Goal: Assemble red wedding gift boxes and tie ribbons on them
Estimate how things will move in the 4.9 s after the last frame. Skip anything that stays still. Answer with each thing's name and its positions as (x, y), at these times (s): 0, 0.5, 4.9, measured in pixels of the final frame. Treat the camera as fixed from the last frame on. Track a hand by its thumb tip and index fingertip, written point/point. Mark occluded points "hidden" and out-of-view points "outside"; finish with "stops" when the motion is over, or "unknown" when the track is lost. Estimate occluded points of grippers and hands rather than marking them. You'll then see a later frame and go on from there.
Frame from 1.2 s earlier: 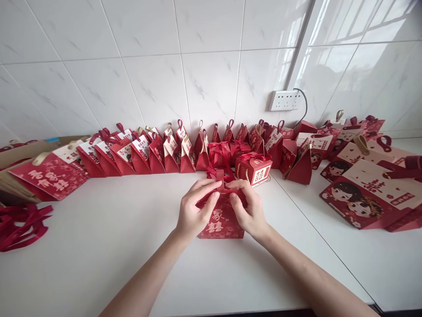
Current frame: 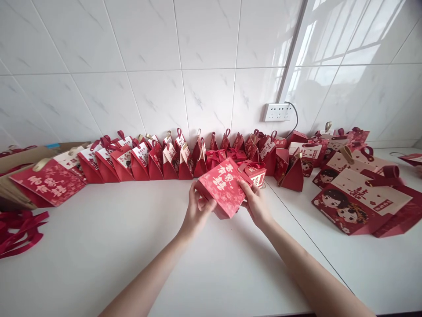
left hand: (216, 199)/(204, 183) (208, 192)/(210, 202) (161, 204)/(163, 196)
right hand: (241, 181)/(239, 185) (247, 181)/(242, 186) (204, 233)/(214, 246)

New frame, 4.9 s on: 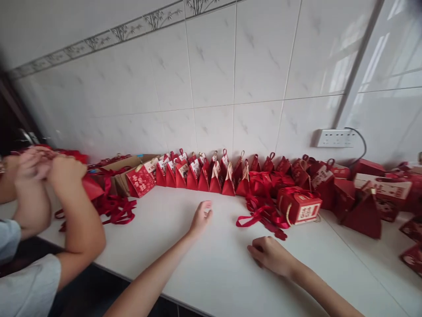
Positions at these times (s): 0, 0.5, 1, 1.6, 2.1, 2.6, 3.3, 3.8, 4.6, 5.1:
red floral gift box with gold loop handle: (140, 180) (146, 179) (147, 183) (256, 221) (263, 221) (270, 232) (265, 238) stops
left hand: (211, 210)/(212, 203) (130, 158)/(127, 164) (157, 192)/(154, 192) (242, 238)/(241, 237) (258, 214)/(253, 210) (266, 225)/(262, 220) (266, 218)/(273, 219) (266, 217)/(270, 219) (265, 220)/(271, 215) (262, 219)/(269, 210)
right hand: (251, 246)/(262, 261) (242, 235)/(249, 250) (242, 229)/(249, 244) (262, 212)/(262, 204) (272, 208)/(275, 205) (283, 205)/(280, 209) (274, 218)/(273, 219) (272, 217)/(271, 221) (272, 224)/(272, 216) (272, 223)/(270, 218)

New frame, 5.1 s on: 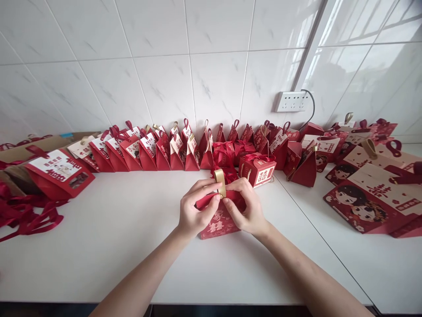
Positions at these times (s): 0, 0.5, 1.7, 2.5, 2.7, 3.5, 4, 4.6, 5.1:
red floral gift box with gold loop handle: (220, 215) (220, 215) (220, 218) (233, 194) (240, 180) (238, 199) (238, 199) (230, 185) (229, 187)
left hand: (216, 196)/(223, 185) (217, 196)/(223, 185) (218, 194)/(221, 183) (220, 198)/(209, 173) (224, 195)/(213, 177) (235, 216)/(218, 184) (237, 218)/(222, 186) (223, 204)/(224, 201) (232, 212)/(213, 181)
right hand: (227, 198)/(224, 193) (228, 196)/(224, 196) (225, 192)/(224, 196) (252, 176)/(255, 172) (262, 173)/(264, 170) unknown

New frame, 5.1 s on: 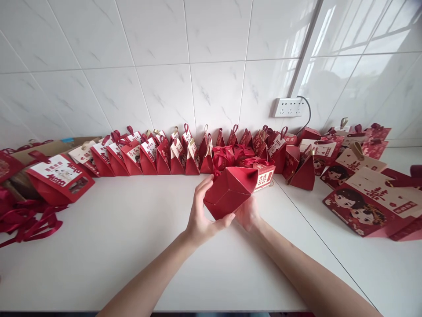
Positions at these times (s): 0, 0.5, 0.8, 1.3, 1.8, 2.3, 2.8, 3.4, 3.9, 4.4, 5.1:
red floral gift box with gold loop handle: (230, 191) (226, 189) (230, 194) (185, 166) (140, 188) stops
cartoon couple gift box with gold loop handle: (193, 158) (193, 158) (193, 158) (193, 158) (193, 158) (190, 149) (218, 179) (228, 218) (228, 220) (227, 220) (226, 223)
left hand: (233, 216)/(214, 185) (209, 182)/(210, 184) (205, 180)/(216, 185) (180, 176)/(171, 171) (155, 194)/(142, 185) (191, 159)/(187, 150) (200, 174)/(191, 169) (224, 198)/(223, 200) (225, 200)/(225, 201) (222, 201)/(228, 192) (223, 198)/(228, 191)
right hand: (240, 182)/(231, 183) (251, 175)/(245, 174) (250, 174)/(246, 177) (241, 177)/(232, 182) (209, 208)/(209, 217) (208, 208)/(211, 217) (237, 185)/(235, 181) (240, 186)/(241, 196) (232, 202)/(231, 196) (230, 200)/(229, 194) (229, 197)/(233, 194)

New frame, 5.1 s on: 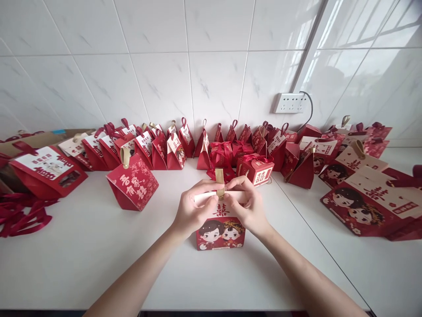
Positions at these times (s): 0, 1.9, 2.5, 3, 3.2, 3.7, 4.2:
cartoon couple gift box with gold loop handle: (220, 222) (223, 183) (217, 167) (235, 174) (226, 170) (223, 179) (244, 225)
left hand: (218, 195)/(224, 187) (222, 207)/(197, 178) (198, 178)/(184, 168) (223, 205)/(218, 182) (224, 208)/(204, 173) (221, 192)/(225, 188) (217, 183)/(206, 167)
right hand: (225, 193)/(229, 190) (231, 182)/(226, 182) (230, 176)/(223, 179) (227, 182)/(222, 184) (231, 179)/(228, 182) (251, 171)/(247, 172) (251, 183)/(258, 198)

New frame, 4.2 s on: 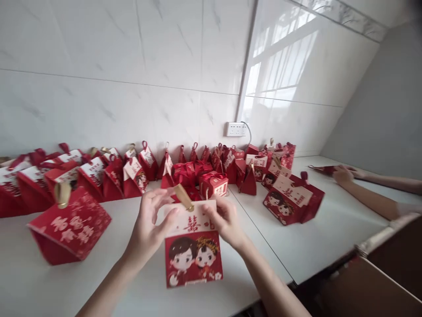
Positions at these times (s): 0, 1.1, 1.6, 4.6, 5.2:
red floral gift box with gold loop handle: (69, 227) (69, 227) (69, 227) (69, 227) (179, 236)
cartoon couple gift box with gold loop handle: (192, 244) outside outside hidden hidden
left hand: (175, 209)/(165, 195) (289, 270)/(294, 236) (302, 273)/(313, 245) (151, 214)/(152, 196) (157, 223)/(159, 221)
right hand: (204, 203)/(213, 215) (310, 274)/(286, 261) (325, 288)/(305, 282) unknown

